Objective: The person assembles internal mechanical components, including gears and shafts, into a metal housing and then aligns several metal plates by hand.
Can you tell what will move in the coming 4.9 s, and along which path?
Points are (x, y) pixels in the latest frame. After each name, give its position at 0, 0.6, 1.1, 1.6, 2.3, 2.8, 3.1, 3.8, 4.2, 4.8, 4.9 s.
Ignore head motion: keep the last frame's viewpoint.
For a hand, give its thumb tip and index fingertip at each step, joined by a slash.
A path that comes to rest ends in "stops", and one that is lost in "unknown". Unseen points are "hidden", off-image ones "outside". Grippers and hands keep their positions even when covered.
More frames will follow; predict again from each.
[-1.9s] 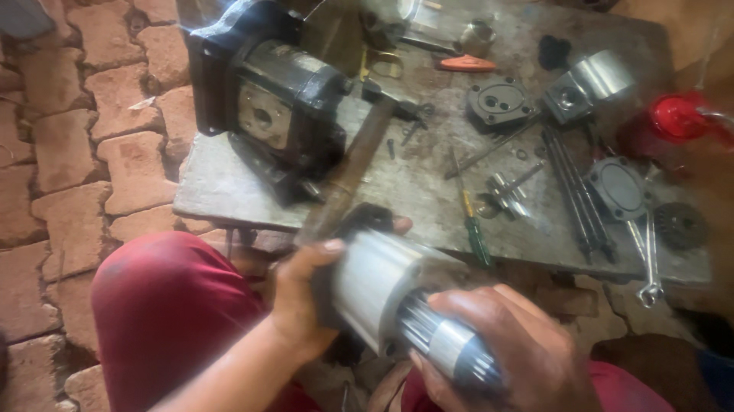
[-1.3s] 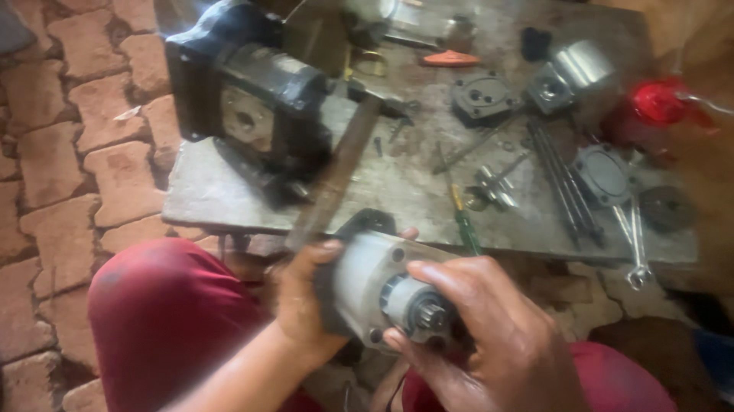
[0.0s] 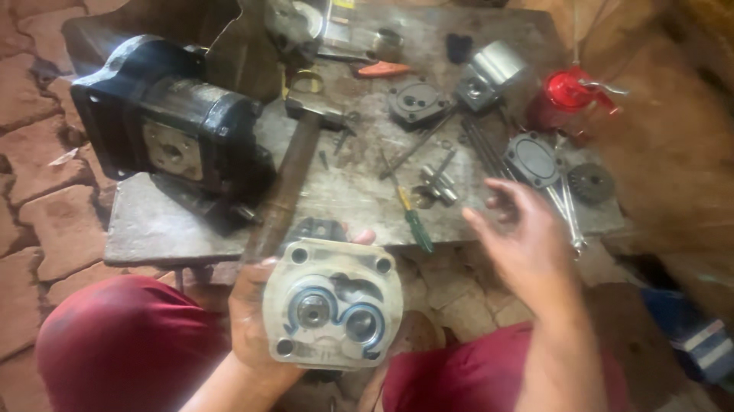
silver pump housing with black flange: (333, 304) (335, 300) (354, 286) (349, 276) (356, 278) (356, 273) (353, 272) (362, 273) (341, 273) (348, 293) (347, 294)
figure-eight bearing block: (337, 316) (348, 309) (382, 285) (390, 270) (390, 278) (388, 275) (387, 273) (506, 230) (503, 217) (478, 209) (473, 223)
splined gear shaft: (312, 309) (325, 301) (364, 278) (394, 266) (406, 273) (404, 268) (403, 269) (375, 270) (338, 268) (332, 292) (330, 295)
short steel gear shaft: (438, 184) (447, 181) (512, 205) (429, 310) (423, 294) (415, 289) (412, 289) (535, 252) (516, 229) (498, 208) (525, 209)
left hand: (267, 257)/(352, 234) (263, 264)/(342, 240) (281, 268)/(343, 254) (298, 255)/(347, 247) (314, 256)/(351, 252) (318, 249)/(352, 246) (317, 249)/(353, 245) (307, 252)/(345, 244) (282, 256)/(325, 238) (273, 265)/(329, 246) (270, 262)/(327, 249)
right hand: (468, 216)/(490, 183) (447, 198)/(469, 162) (534, 205)/(517, 187) (388, 330)/(399, 233) (391, 304)/(388, 249) (387, 299)/(384, 246) (388, 297)/(381, 248) (483, 251)/(498, 196) (491, 236)/(498, 198) (476, 221)/(494, 184) (498, 201)/(502, 198)

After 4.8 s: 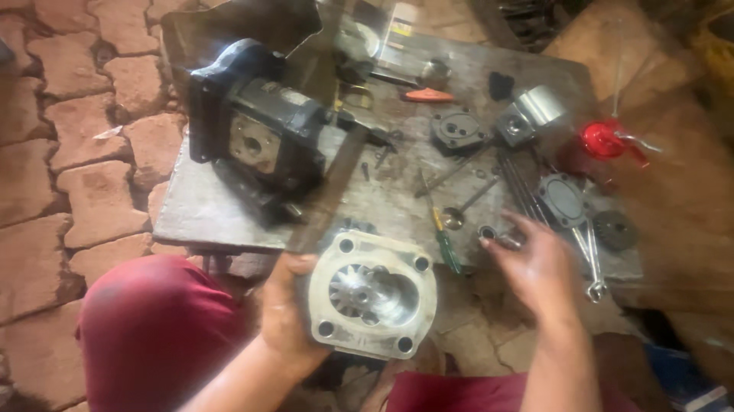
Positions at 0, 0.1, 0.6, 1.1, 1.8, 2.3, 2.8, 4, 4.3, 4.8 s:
splined gear shaft: (354, 292) (353, 294) (381, 298) (386, 298) (387, 298) (382, 300) (381, 304) (384, 291) (368, 291) (384, 298)
short steel gear shaft: (513, 238) (542, 241) (476, 340) (403, 327) (400, 321) (407, 317) (402, 323) (421, 305) (397, 306) (411, 319)
left hand: (305, 257)/(356, 248) (303, 254)/(355, 250) (314, 263)/(373, 264) (319, 267)/(373, 269) (317, 263)/(367, 270) (312, 264)/(372, 259) (314, 264)/(376, 261) (324, 253)/(375, 261) (338, 251)/(380, 265) (345, 245)/(388, 263)
right hand: (487, 248)/(507, 216) (514, 231)/(515, 230) (518, 350)/(522, 314) (419, 341)/(448, 328) (393, 346)/(445, 311) (389, 349)/(441, 315) (390, 351)/(423, 315) (384, 310)/(412, 257) (363, 314)/(387, 269) (378, 323)/(403, 285)

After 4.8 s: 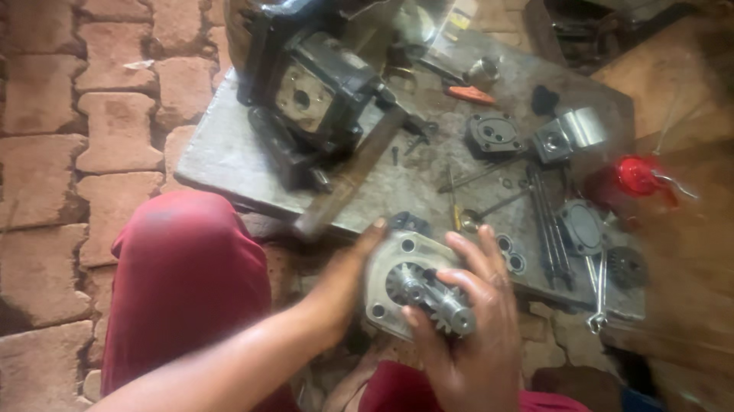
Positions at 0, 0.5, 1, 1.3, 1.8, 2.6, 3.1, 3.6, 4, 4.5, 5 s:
silver pump housing with black flange: (404, 282) (409, 281) (415, 275) (408, 275) (407, 277) (410, 274) (407, 274) (410, 273) (415, 277) (410, 271) (409, 264)
splined gear shaft: (406, 283) (412, 284) (413, 273) (412, 277) (413, 279) (413, 274) (403, 270) (406, 268) (416, 273) (413, 269) (402, 256)
short steel gear shaft: (447, 307) (445, 312) (507, 286) (459, 309) (445, 303) (450, 301) (457, 303) (454, 296) (453, 300) (450, 296) (441, 285)
left hand: (378, 222)/(414, 249) (380, 220)/(406, 250) (369, 223)/(392, 243) (367, 218)/(397, 244) (366, 219)/(395, 246) (368, 219)/(393, 244) (371, 219)/(398, 235) stops
right hand: (409, 306)/(446, 272) (408, 301)/(451, 271) (493, 287)/(521, 260) (429, 317)/(467, 278) (410, 312)/(453, 269) (407, 311)/(449, 266) (424, 319)/(464, 280) (430, 323)/(481, 290) (426, 323)/(465, 281) (427, 320)/(468, 285) (419, 312)/(457, 270)

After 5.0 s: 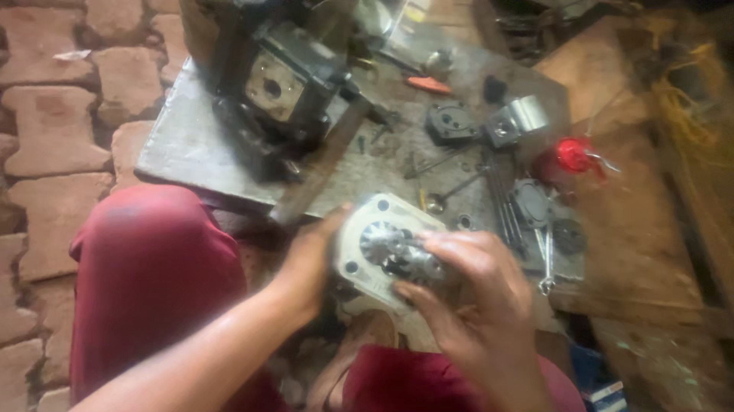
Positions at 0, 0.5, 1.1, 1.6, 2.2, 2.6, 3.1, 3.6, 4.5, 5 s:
silver pump housing with black flange: (388, 250) (397, 255) (393, 257) (411, 257) (405, 268) (405, 264) (401, 254) (383, 227) (383, 233) (401, 250)
splined gear shaft: (381, 243) (377, 252) (372, 266) (399, 279) (380, 301) (367, 297) (353, 263) (424, 236) (397, 245) (380, 269)
short steel gear shaft: (422, 263) (419, 272) (417, 282) (446, 277) (414, 301) (403, 303) (391, 276) hidden hidden (418, 276)
left hand: (344, 206)/(372, 220) (350, 200)/(374, 209) (355, 196)/(374, 209) (363, 202)/(375, 219) (354, 207)/(362, 220) (354, 203)/(350, 210) (345, 196)/(359, 204) (360, 188)/(366, 188) (348, 190)/(363, 191) (351, 187)/(366, 194)
right hand: (401, 291)/(437, 248) (480, 276)/(475, 214) (445, 288)/(434, 226) (450, 278)/(445, 220) (414, 329)/(443, 235) (417, 316)/(446, 233) (440, 303)/(453, 218) (419, 253)/(461, 243) (401, 281)/(449, 224) (403, 287)/(433, 207)

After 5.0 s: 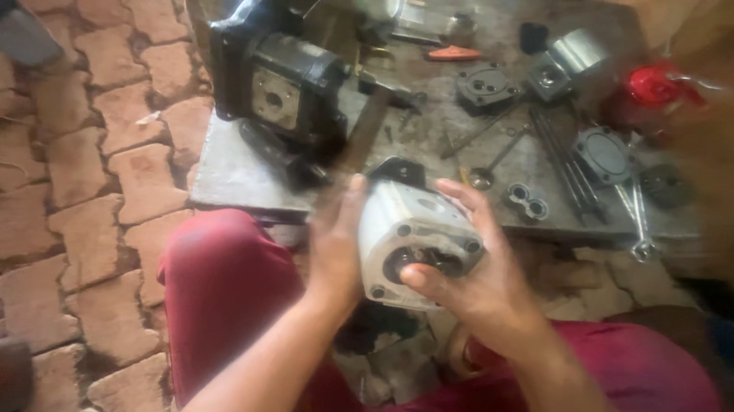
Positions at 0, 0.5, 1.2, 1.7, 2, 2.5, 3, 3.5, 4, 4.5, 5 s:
silver pump housing with black flange: (415, 240) (405, 240) (390, 229) (402, 226) (404, 219) (400, 214) stops
figure-eight bearing block: (528, 201) (528, 201) (528, 201) (528, 201) (528, 201) (515, 193) (524, 198) (479, 216) (480, 206) (490, 210) (503, 199)
splined gear shaft: (404, 263) (387, 260) (372, 227) (402, 230) (400, 219) (412, 213) (412, 209) (413, 213) stops
short steel gear shaft: (445, 264) (430, 260) (409, 236) (429, 233) (431, 222) stops
left hand: (354, 188)/(377, 191) (347, 185)/(363, 187) (330, 186)/(361, 191) (344, 190)/(339, 187) (339, 191)/(338, 195) (345, 195)/(345, 194) (344, 203)/(336, 206) (346, 197)/(341, 190) (350, 199)/(338, 195) (351, 199)/(346, 200) (348, 199)/(341, 198)
right hand: (411, 277)/(440, 190) (422, 270)/(436, 198) (468, 230)/(441, 210) (441, 237)/(443, 220) (441, 227)/(426, 203) (507, 206)/(518, 184) (530, 204)/(538, 183) (495, 221)/(492, 199) (498, 209)/(481, 191) (496, 217)/(516, 181) (508, 210)/(526, 177)

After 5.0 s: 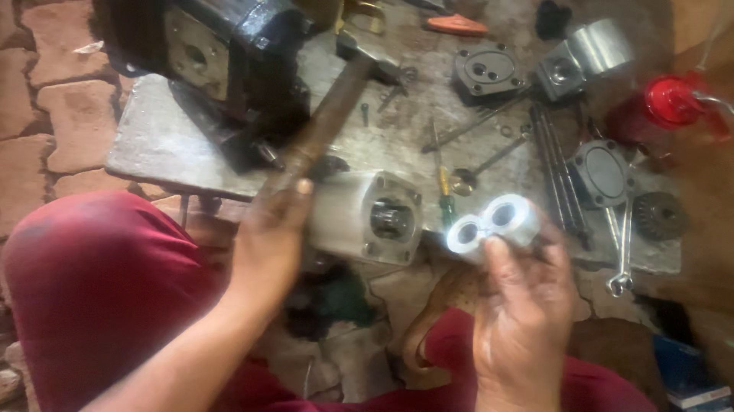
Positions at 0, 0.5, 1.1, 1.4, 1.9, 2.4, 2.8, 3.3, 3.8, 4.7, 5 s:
silver pump housing with black flange: (365, 215) (361, 217) (359, 219) (352, 223) (352, 225) (355, 222) (353, 221) (384, 209) (377, 207) (361, 205) (359, 206)
figure-eight bearing block: (491, 225) (466, 225) (451, 227) (403, 233) (388, 230) (388, 226) (387, 225) (439, 204) (429, 208) (409, 215) (401, 217)
splined gear shaft: (388, 216) (383, 219) (381, 221) (373, 226) hidden hidden hidden hidden hidden hidden hidden
left hand: (304, 190)/(300, 183) (305, 189)/(303, 190) (301, 191)/(299, 193) (299, 196)/(292, 185) (306, 194)/(306, 185) (305, 194)/(307, 189) (307, 190)/(304, 189) (326, 210)/(324, 208) (327, 202)/(330, 216) (312, 170)/(310, 173) (309, 168)/(305, 175)
right hand: (495, 244)/(524, 205) (454, 254)/(502, 213) (445, 256)/(482, 226) (414, 264)/(430, 229) (402, 256)/(405, 224) (398, 251)/(406, 218) (394, 247)/(404, 216) (434, 229)/(442, 202) (360, 249)/(443, 196) (402, 239)/(423, 198) (441, 229)/(458, 195)

